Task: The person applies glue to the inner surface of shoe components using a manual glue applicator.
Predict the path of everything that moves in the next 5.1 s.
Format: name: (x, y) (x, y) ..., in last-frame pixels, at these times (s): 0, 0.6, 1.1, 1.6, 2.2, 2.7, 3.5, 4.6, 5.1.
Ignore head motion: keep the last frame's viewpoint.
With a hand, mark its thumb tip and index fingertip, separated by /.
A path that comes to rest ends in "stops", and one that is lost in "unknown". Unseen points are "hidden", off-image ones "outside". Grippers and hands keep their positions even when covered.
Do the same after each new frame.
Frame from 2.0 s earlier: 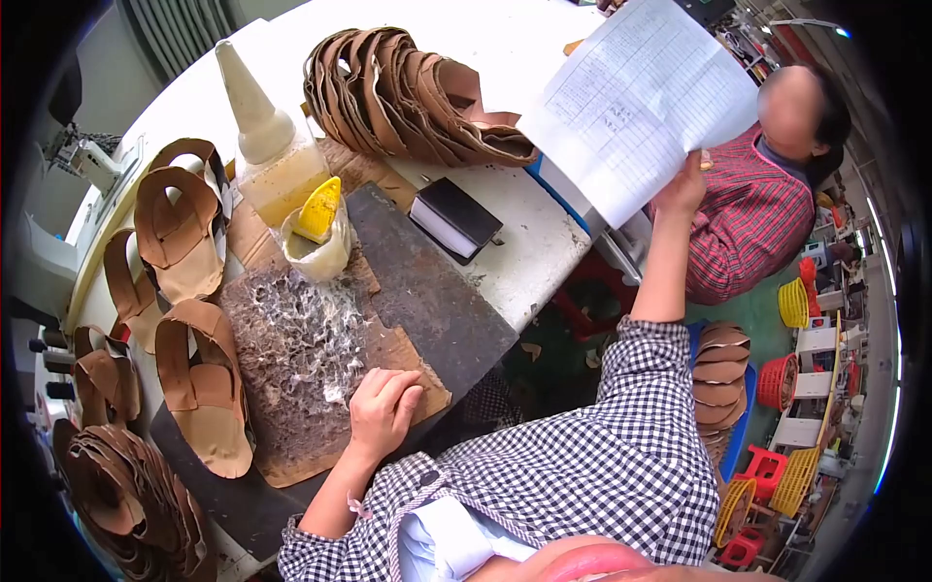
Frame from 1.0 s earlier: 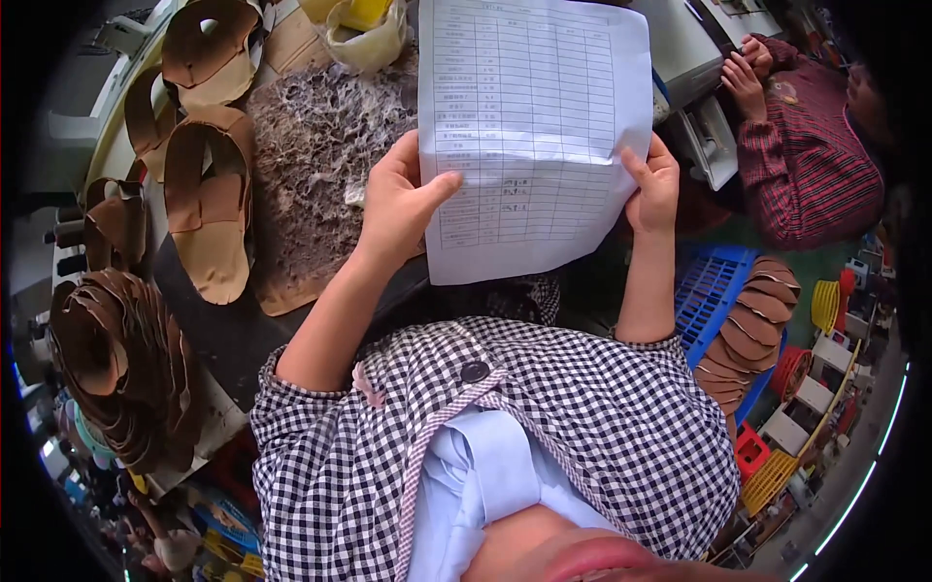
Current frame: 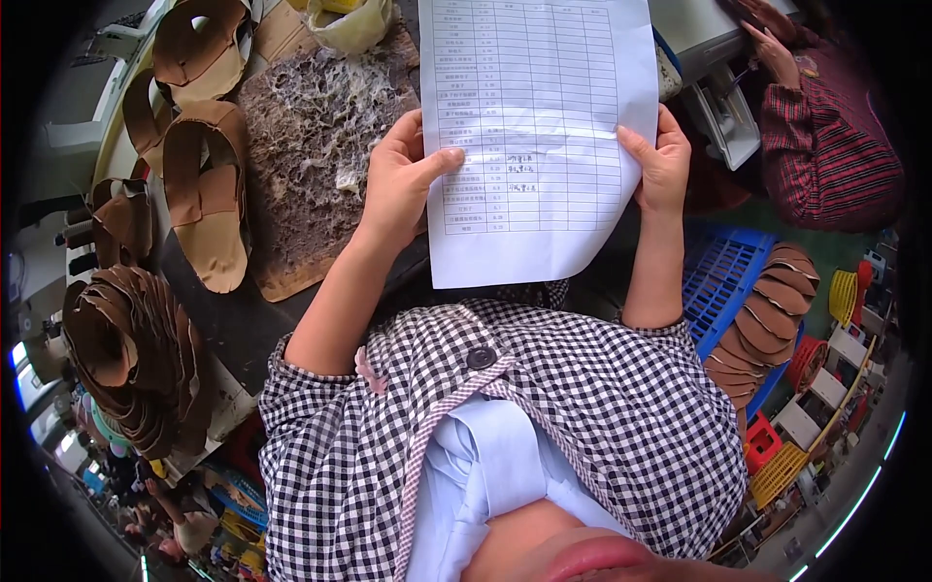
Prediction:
printed paper sheet: (536, 128) (537, 127) (537, 127) (538, 124) (536, 127) (539, 126) (549, 117) outside outside

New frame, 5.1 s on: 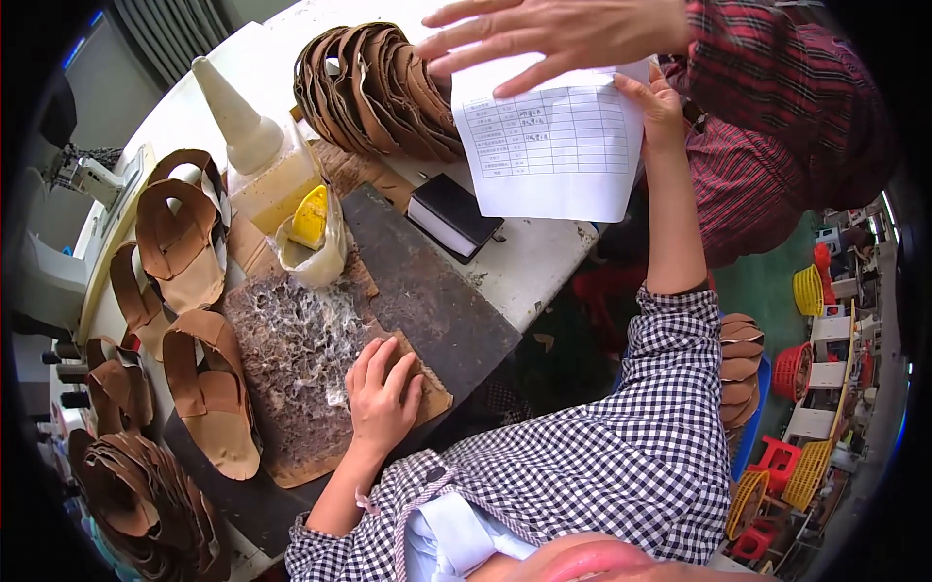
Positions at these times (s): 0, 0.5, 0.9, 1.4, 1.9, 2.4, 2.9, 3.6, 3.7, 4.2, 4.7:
printed paper sheet: (550, 128) (566, 159) (583, 40) (527, 59) (527, 59) (527, 59) (527, 59) hidden hidden hidden hidden
right hand: (619, 79)/(616, 62) (645, 64)/(642, 56) (634, 66)/(632, 68) (612, 106)/(608, 114) (541, 237)/(535, 243) (407, 381)/(404, 361) (405, 362)/(400, 346) (365, 348)/(334, 302) (363, 349)/(332, 303) (506, 205)/(521, 176) (424, 352)/(398, 338)

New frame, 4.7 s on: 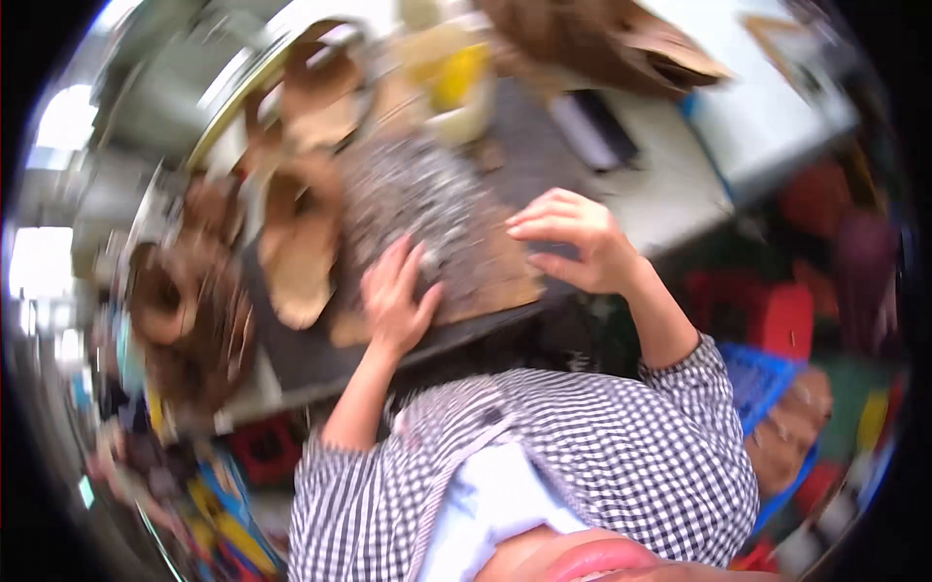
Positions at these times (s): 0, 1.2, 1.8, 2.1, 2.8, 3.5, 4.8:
yellow glue brush: (457, 76) (457, 76) (457, 76) (457, 76) (465, 91) (350, 208) (375, 214)
brown leather shoe upper: (300, 237) (314, 248) (322, 247) (326, 245) (312, 247) (336, 237) (332, 237)
left hand: (437, 286)/(419, 247) (350, 281)/(339, 261) (332, 243)/(339, 246) (339, 245)/(340, 249) (333, 258)/(331, 259) (343, 241)/(353, 247) (343, 246)/(345, 245)
right hand: (539, 261)/(521, 234) (343, 248)/(359, 182) (372, 263)/(364, 262) (406, 215)/(391, 200) (468, 83)/(469, 73) (342, 201)/(347, 188) (368, 214)/(370, 210)

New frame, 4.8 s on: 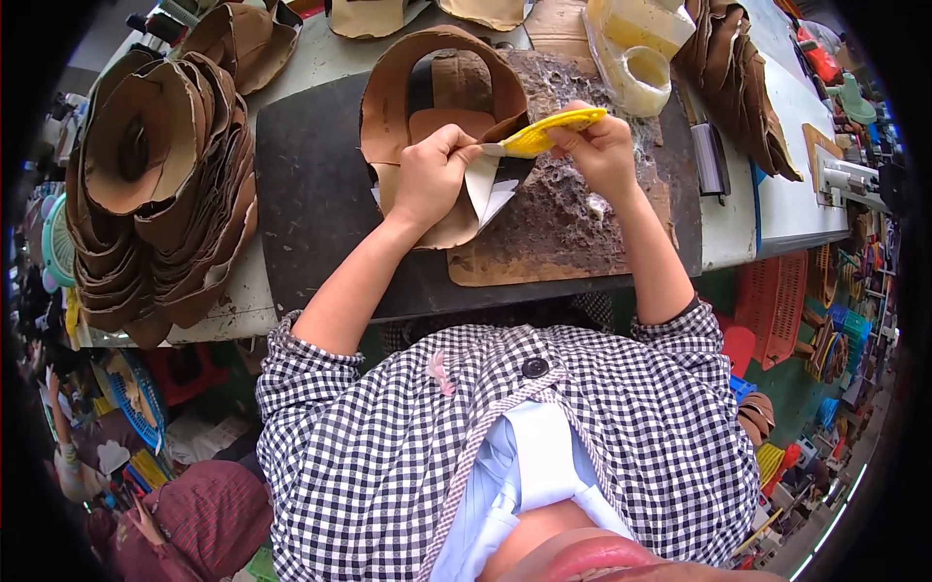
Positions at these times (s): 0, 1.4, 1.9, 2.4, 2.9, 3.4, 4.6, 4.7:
yellow glue brush: (550, 132) (542, 114) (543, 116) (561, 120) (545, 147) (534, 197) (637, 171) (638, 168)
brown leather shoe upper: (440, 131) (452, 109) (461, 110) (470, 111) (435, 131) (436, 132) (470, 125) (495, 57)
right hand: (547, 129)/(545, 125) (551, 97)/(550, 100) (545, 106)/(547, 108) (563, 113)/(563, 110) (542, 141)/(543, 135) (532, 185)/(529, 179) (647, 161)/(629, 168) (642, 160)/(625, 167)

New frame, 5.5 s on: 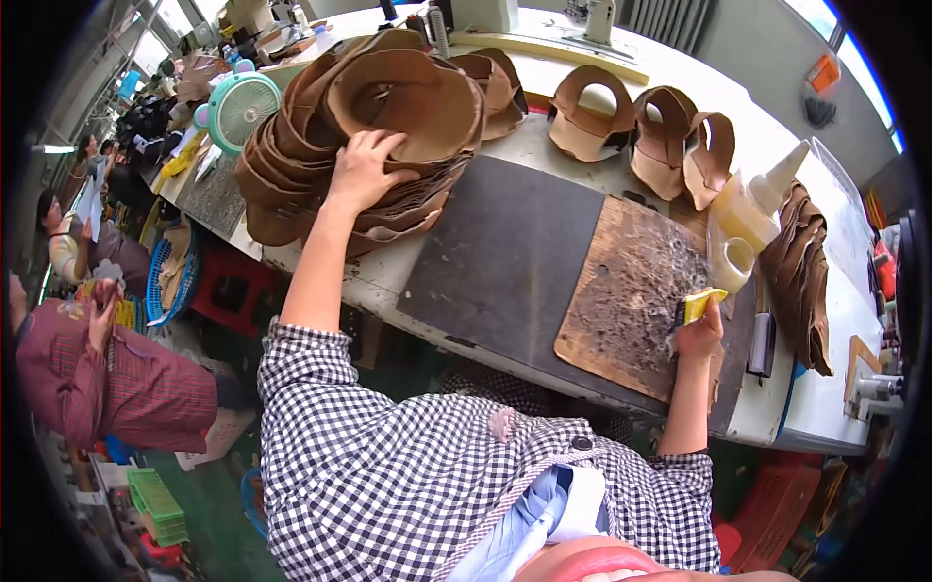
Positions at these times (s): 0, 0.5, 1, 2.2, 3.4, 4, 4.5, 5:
yellow glue brush: (702, 303) (694, 285) (682, 297) (629, 283) (672, 316) (652, 308) (631, 300) (743, 254)
brown leather shoe upper: (405, 105) (426, 100) (439, 99) (447, 65) (605, 241) (600, 248) (591, 238) (609, 243)
left hand: (413, 178)/(403, 136) (449, 167)/(439, 118) (415, 144)/(419, 124) (455, 82)/(450, 86) (631, 290)/(624, 281) (615, 276)/(617, 283) (595, 247)/(593, 252) (613, 253)/(605, 259)
right hand: (716, 303)/(710, 292) (710, 288)/(702, 280) (695, 303)/(690, 290) (646, 277)/(645, 272) (688, 317)/(679, 301) (654, 294)/(642, 291) (631, 283)/(616, 285) (742, 251)/(749, 259)

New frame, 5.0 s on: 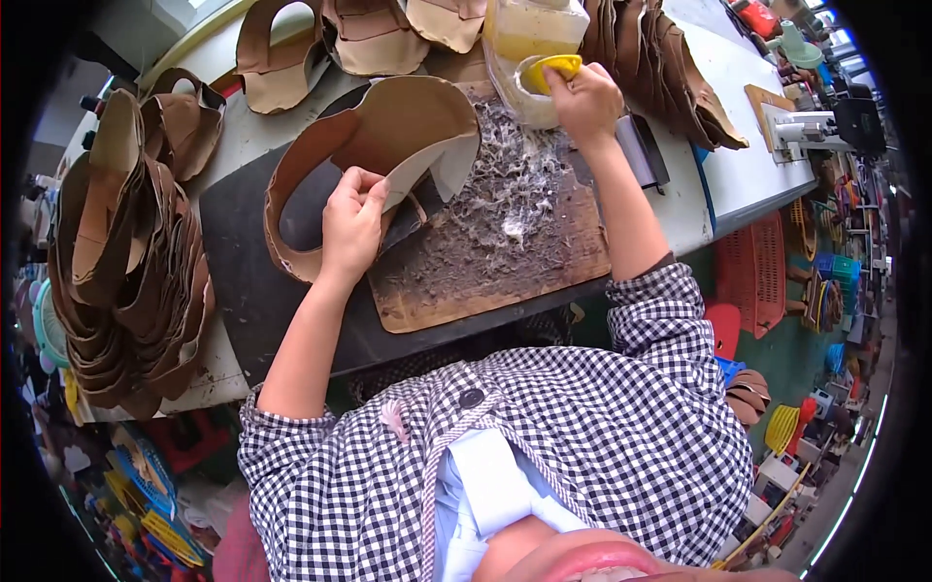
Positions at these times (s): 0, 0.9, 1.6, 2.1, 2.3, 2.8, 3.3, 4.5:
yellow glue brush: (550, 71) (434, 201) (429, 254) (463, 189) (445, 203) (453, 193) (448, 163) (627, 96)
brown leather shoe upper: (376, 167) (366, 162) (370, 160) (365, 160) (365, 157) (368, 156) (371, 155) (348, 162)
left hand: (382, 181)/(380, 191) (381, 173)/(386, 178) (382, 172)/(388, 176) (379, 168)/(382, 174) (381, 168)/(388, 172) (384, 173)/(390, 176) (405, 180)/(400, 183) (427, 185)/(407, 176)
right hand: (546, 69)/(562, 71) (443, 197)/(426, 195) (438, 252)/(420, 241) (462, 187)/(455, 174) (451, 202)/(439, 196) (456, 197)/(445, 189) (448, 173)/(445, 159) (641, 93)/(633, 88)

